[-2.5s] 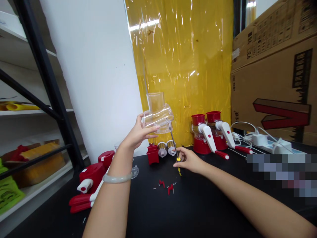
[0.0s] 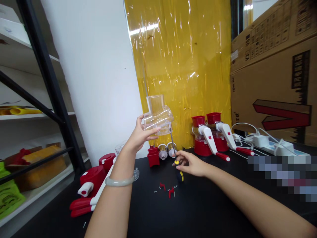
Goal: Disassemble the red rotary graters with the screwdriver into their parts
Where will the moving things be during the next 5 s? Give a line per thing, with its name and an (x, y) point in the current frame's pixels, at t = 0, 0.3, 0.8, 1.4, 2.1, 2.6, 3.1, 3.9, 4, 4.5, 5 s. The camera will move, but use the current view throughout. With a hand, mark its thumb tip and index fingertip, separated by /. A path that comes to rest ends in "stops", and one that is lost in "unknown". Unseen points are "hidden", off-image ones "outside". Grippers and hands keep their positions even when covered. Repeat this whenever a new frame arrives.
clear plastic grater housing: (158, 118) (158, 118) (157, 119) (157, 118) (158, 118) (158, 117) (158, 117) (157, 152) (161, 154) (166, 156) (164, 153)
yellow and black screwdriver: (177, 161) (177, 161) (177, 162) (177, 162) (178, 162) (179, 162) (179, 162) (194, 159) (195, 161) (193, 162) (200, 161)
clear round base plate: (163, 133) (163, 133) (163, 132) (163, 132) (164, 132) (164, 132) (164, 132) (162, 164) (166, 167) (172, 172) (172, 168)
left hand: (160, 129)/(150, 117) (160, 130)/(150, 117) (161, 129)/(150, 117) (161, 129)/(150, 117) (161, 129)/(150, 117) (161, 129)/(150, 117) (161, 129)/(150, 116) (161, 161)/(148, 150) (164, 166)/(151, 153) (169, 171)/(156, 156) (168, 168)/(157, 157)
right hand: (176, 169)/(173, 158) (175, 169)/(174, 157) (176, 170)/(172, 154) (175, 172)/(173, 153) (176, 174)/(172, 153) (176, 173)/(171, 155) (176, 176)/(172, 161) (199, 161)/(195, 162) (199, 163)/(195, 163) (191, 164)/(187, 160) (178, 172)/(174, 153)

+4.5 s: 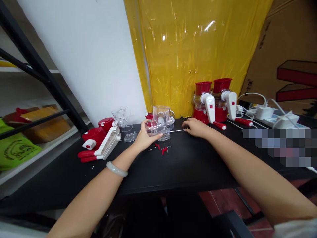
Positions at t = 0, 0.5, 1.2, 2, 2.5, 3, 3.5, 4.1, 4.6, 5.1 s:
clear plastic grater housing: (160, 122) (159, 120) (159, 121) (159, 120) (158, 119) (158, 119) (158, 119) (157, 119) (158, 119) (149, 117)
left hand: (162, 135)/(150, 122) (161, 132)/(151, 123) (162, 134)/(151, 122) (162, 132)/(150, 122) (162, 131)/(150, 123) (164, 131)/(151, 124) (165, 132)/(150, 123) (163, 132)/(147, 120) (164, 131)/(149, 122) (155, 127)/(140, 120)
right hand: (184, 131)/(182, 128) (171, 136)/(169, 121) (172, 138)/(168, 123) (170, 136)/(167, 121) (169, 137)/(167, 118) (170, 134)/(168, 118) (168, 132)/(169, 126) (169, 132)/(168, 131) (169, 134)/(168, 135) (170, 138)/(167, 137)

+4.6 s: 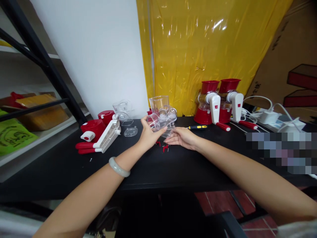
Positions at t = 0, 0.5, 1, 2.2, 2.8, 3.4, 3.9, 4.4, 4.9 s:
clear plastic grater housing: (161, 116) (152, 113) (149, 111) (147, 114) (138, 90) (136, 108) (135, 113) (132, 111) (131, 111)
clear round base plate: (168, 134) (165, 137) (178, 130) hidden (179, 140) stops
left hand: (167, 129)/(151, 118) (157, 123)/(142, 115) (154, 118)/(143, 117) unknown
right hand: (171, 132)/(170, 133) (172, 136)/(168, 134) (179, 125)/(175, 122) (167, 134)/(158, 121) (134, 105)/(144, 80) (128, 111)/(141, 98) (131, 115)/(139, 107) (128, 113)/(137, 107) (127, 112)/(137, 106)

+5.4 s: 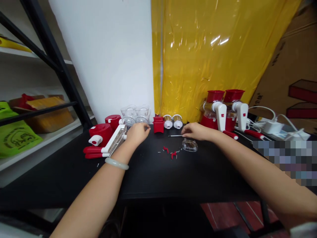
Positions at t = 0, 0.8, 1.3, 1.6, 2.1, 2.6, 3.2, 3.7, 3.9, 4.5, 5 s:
clear round base plate: (190, 145) (190, 147) (192, 137) (186, 137) (179, 138) (167, 131) (147, 127) (168, 134) (161, 127) (147, 127) (140, 135)
left hand: (148, 129)/(148, 129) (145, 139)/(142, 139) (153, 131)/(149, 131) (181, 145)/(178, 139) (178, 143)/(175, 137) (161, 131)/(163, 129) (144, 129)/(145, 127) (159, 133)/(163, 132) (153, 128)/(158, 122) (152, 133)/(148, 119) (138, 140)/(143, 128)
right hand: (182, 136)/(181, 136) (186, 141)/(184, 142) (188, 131)/(188, 130) (184, 130)/(186, 130) (182, 134)/(183, 130) (180, 143)/(176, 141) (180, 145)/(174, 143) (169, 142)/(166, 132) (162, 136)/(162, 127) (157, 136)/(156, 127) (175, 132)/(173, 129)

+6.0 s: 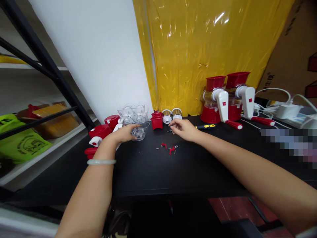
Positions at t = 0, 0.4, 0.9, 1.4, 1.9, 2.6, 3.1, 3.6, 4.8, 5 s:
red rotary grater with white crank: (216, 104) (216, 104) (216, 104) (216, 104) (216, 104) (211, 105) (223, 94) (202, 116) (189, 123) (189, 124)
red food pusher: (215, 82) (215, 82) (215, 82) (215, 82) (215, 82) (213, 82) (226, 64) (204, 84) (184, 92) (186, 92)
left hand: (136, 139)/(141, 127) (137, 139)/(141, 126) (139, 126)/(138, 125) (146, 126)/(147, 122) (159, 133)/(162, 129) (159, 134)/(162, 132) (157, 133)/(161, 130) (153, 134)/(161, 130) (159, 117)/(160, 108) (176, 99)/(171, 89)
right hand: (171, 129)/(170, 128) (171, 129)/(170, 129) (171, 130)/(171, 132) (172, 129)/(172, 131) (198, 89)/(203, 78) (209, 87)/(218, 80) (219, 72)/(233, 56) (201, 88)/(211, 69) (180, 99)/(191, 92) (180, 93)/(191, 92)

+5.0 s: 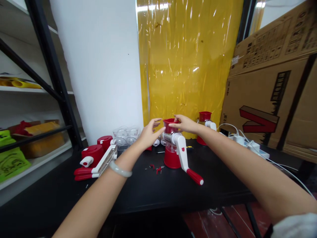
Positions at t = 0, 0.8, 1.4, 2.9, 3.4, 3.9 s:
red food pusher: (171, 126) (161, 105) (150, 128) (149, 129) (149, 130) (152, 123)
left hand: (165, 129)/(162, 121) (159, 108)/(161, 104) (153, 130)/(146, 128) (148, 130)/(146, 129) (147, 131)/(145, 127) (166, 130)/(162, 133)
right hand: (168, 124)/(175, 124) (165, 100)/(168, 105) (179, 107)/(177, 107) (177, 111)/(175, 112) (176, 112)/(174, 113) (173, 126)/(168, 116)

